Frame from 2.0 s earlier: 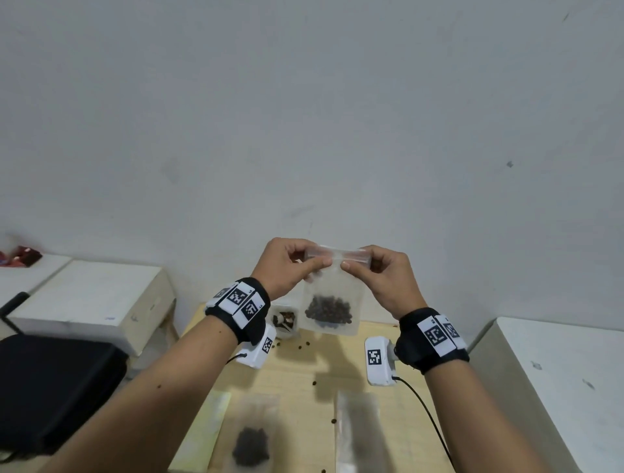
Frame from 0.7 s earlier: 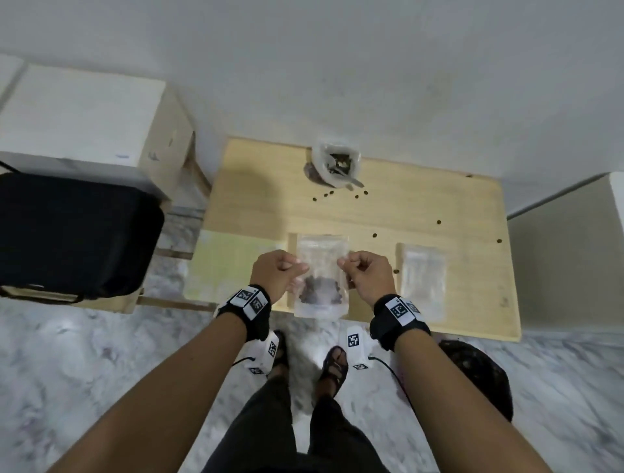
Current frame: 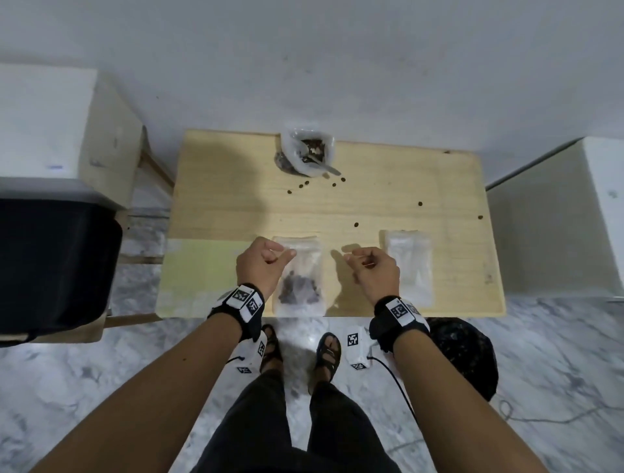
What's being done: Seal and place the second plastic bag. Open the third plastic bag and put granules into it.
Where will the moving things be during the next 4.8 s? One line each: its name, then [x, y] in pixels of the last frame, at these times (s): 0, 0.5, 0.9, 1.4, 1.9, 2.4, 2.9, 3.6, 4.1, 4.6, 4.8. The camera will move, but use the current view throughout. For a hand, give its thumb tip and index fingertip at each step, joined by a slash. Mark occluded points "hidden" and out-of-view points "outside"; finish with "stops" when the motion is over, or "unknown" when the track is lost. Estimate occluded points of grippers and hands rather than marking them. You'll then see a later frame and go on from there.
clear zip bag: [410, 266] [407, 269] [406, 268] [416, 190] [336, 142] [283, 147] [279, 143] [282, 144] [280, 150] [285, 153] [286, 155]
metal spoon: [323, 165] [323, 165] [323, 165] [323, 165] [323, 165] [323, 165] [323, 154] [334, 155] [325, 169] [340, 148] [343, 135]
left hand: [293, 250]/[281, 252] [395, 248]/[385, 235] [400, 240]/[394, 238] [396, 170]/[399, 166] [351, 145]/[323, 116] [284, 141]/[266, 125] [283, 140]/[260, 129] [287, 141]/[265, 129] [285, 148]/[265, 135] [291, 146]/[272, 129] [292, 148]/[274, 132]
right hand: [348, 254]/[353, 254] [433, 251]/[442, 246] [435, 245]/[438, 242] [452, 167]/[457, 168] [357, 129]/[362, 130] [339, 147]/[339, 148] [338, 164]/[336, 176] [358, 156]/[353, 164] [341, 181]/[336, 178] [368, 163]/[364, 163] [373, 150]/[370, 149]

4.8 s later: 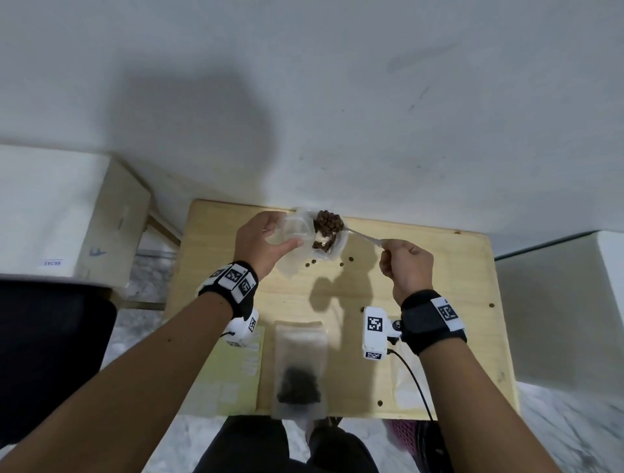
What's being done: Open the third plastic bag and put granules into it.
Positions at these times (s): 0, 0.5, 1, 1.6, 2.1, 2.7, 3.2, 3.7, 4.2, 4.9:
clear zip bag: [294, 240] [309, 248] [301, 237] [288, 228] [286, 228] [291, 231] [312, 239] [296, 226] [285, 229] [287, 231]
metal spoon: [355, 233] [348, 233] [368, 218] [340, 236] [328, 243] [351, 229] [349, 217] [362, 211] [342, 235] [329, 265]
left hand: [301, 239]/[284, 221] [319, 240]/[301, 214] [308, 233]/[288, 214] [295, 230]/[277, 213] [294, 233]/[276, 216] [297, 232]/[278, 216] [324, 230]/[303, 206] [303, 227]/[282, 205] [291, 231]/[271, 213] [291, 235]/[274, 225]
right hand: [385, 248]/[382, 248] [378, 239]/[371, 243] [399, 237]/[392, 233] [353, 247]/[348, 247] [342, 250]/[332, 247] [379, 243]/[366, 241] [384, 232]/[372, 229] [395, 231]/[386, 220] [361, 250]/[356, 242] [342, 267]/[334, 264]

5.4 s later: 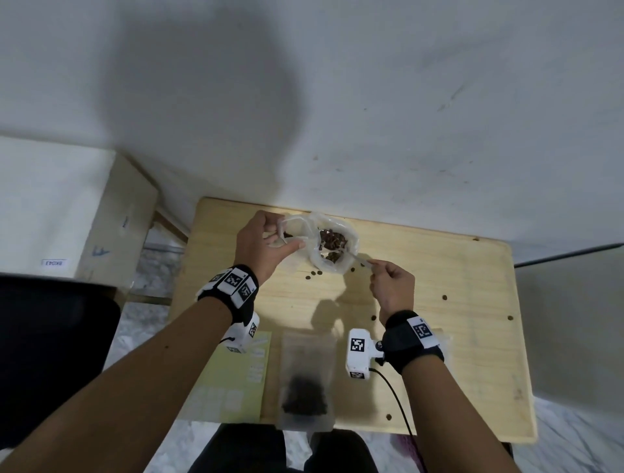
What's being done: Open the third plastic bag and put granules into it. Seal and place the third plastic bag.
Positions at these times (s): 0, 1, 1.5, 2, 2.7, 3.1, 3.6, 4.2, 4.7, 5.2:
clear zip bag: [295, 237] [318, 245] [302, 240] [309, 240] [377, 265] [502, 257] outside outside [535, 361] [322, 353]
metal spoon: [353, 256] [363, 222] [367, 256] [350, 264] stops
left hand: [301, 242]/[281, 230] [333, 237]/[309, 207] [310, 231]/[283, 213] [320, 232]/[293, 207] [374, 233]/[370, 225] [505, 184]/[512, 198] outside outside outside/[564, 292] [303, 375]/[289, 378]
right hand: [375, 269]/[365, 265] [403, 237]/[389, 225] [394, 270]/[384, 263] [360, 248]/[361, 241] [428, 247]/[429, 244] [610, 214]/[604, 231] outside outside [592, 370]/[569, 358] [334, 365]/[345, 374]

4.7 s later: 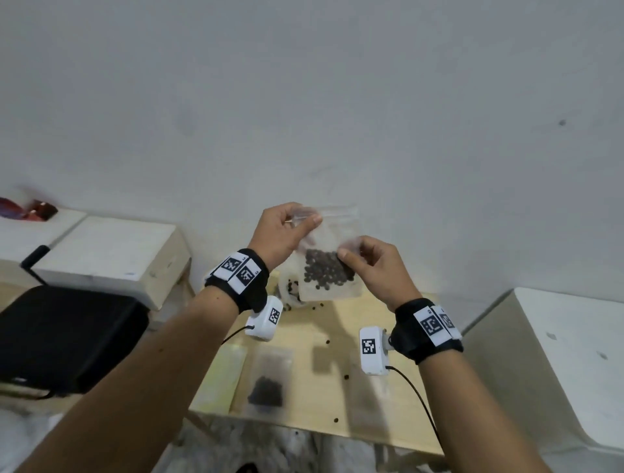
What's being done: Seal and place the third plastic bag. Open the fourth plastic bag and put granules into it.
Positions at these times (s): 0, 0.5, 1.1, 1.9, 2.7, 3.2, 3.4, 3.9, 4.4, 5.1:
clear zip bag: [329, 255] [278, 344] [269, 381] stops
clear zip bag: [371, 400] [371, 400] [371, 400] [368, 391] [351, 278] [317, 268] [310, 267] [279, 275] stops
left hand: [323, 218]/[317, 217] [261, 351]/[251, 350] [260, 371]/[243, 368] [354, 360]/[349, 356] [331, 270]/[330, 266] [308, 255]/[306, 251] [315, 260]/[302, 248] [282, 269]/[268, 260] [276, 273]/[260, 264] [280, 275]/[263, 268]
right hand: [341, 249]/[341, 253] [282, 343]/[290, 352] [290, 371]/[302, 368] [385, 365]/[392, 363] [368, 263]/[371, 262] [329, 254]/[332, 252] [319, 253]/[322, 253] [312, 273]/[313, 278] [315, 303]/[312, 310] [326, 297]/[325, 296]

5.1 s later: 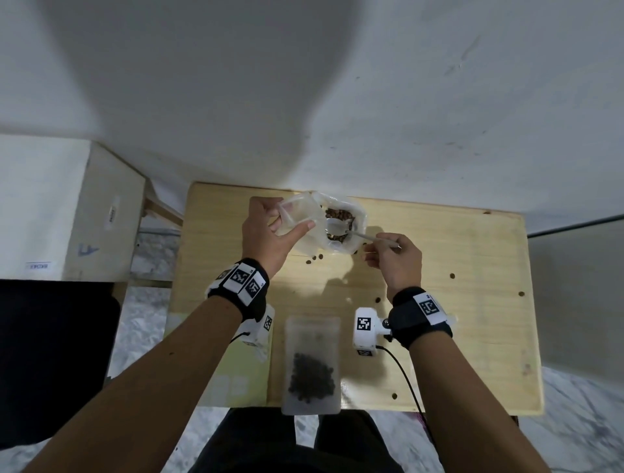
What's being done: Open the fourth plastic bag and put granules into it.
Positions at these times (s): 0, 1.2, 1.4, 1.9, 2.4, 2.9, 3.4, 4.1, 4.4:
clear zip bag: [302, 221] [312, 215] [310, 213] [315, 224] [333, 238] [322, 227] stops
metal spoon: [363, 236] [372, 218] [371, 222] [381, 227] [382, 220] [398, 207] [379, 228] [368, 245] [380, 233]
left hand: [311, 222]/[278, 211] [319, 218]/[289, 203] [317, 217]/[285, 202] [321, 223]/[287, 209] [345, 227]/[315, 204] [334, 226]/[298, 203] [329, 225]/[296, 206] stops
right hand: [380, 244]/[377, 241] [386, 228]/[382, 222] [385, 230]/[383, 225] [406, 239]/[402, 234] [413, 227]/[405, 223] [432, 224]/[426, 218] [402, 242]/[396, 235] [383, 253]/[377, 249] [399, 247]/[394, 241]

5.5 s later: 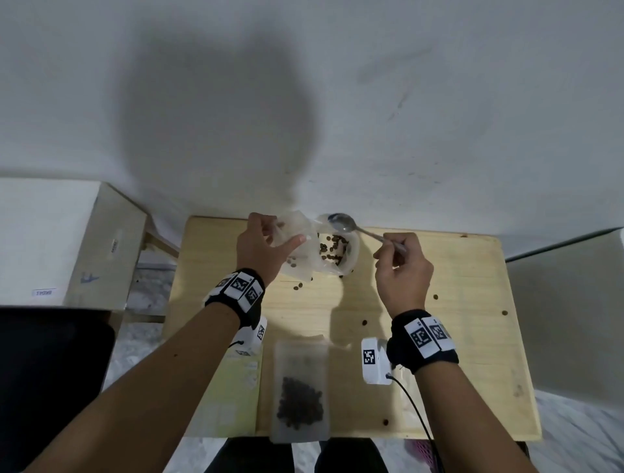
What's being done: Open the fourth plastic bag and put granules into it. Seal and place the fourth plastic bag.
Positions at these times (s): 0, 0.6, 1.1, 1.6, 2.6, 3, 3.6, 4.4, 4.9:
clear zip bag: [297, 245] [293, 238] [293, 239] [292, 238] [294, 246] [300, 251] [318, 262] [296, 248] [289, 249]
metal spoon: [367, 232] [347, 263] [336, 247] [334, 260] [355, 254] [363, 247] [368, 230] [377, 243] [345, 262]
left hand: [305, 237]/[276, 223] [300, 235]/[273, 220] [299, 236]/[273, 222] [294, 234]/[269, 222] [301, 241]/[275, 226] [310, 246]/[288, 231] [337, 242]/[306, 220] [304, 234]/[283, 222] [296, 240]/[280, 229]
right hand: [391, 244]/[387, 241] [354, 270]/[349, 268] [353, 256]/[348, 252] [347, 265]/[339, 262] [372, 264]/[365, 260] [385, 260]/[378, 254] [401, 235]/[390, 230] [400, 252]/[394, 250] [353, 266]/[350, 264]

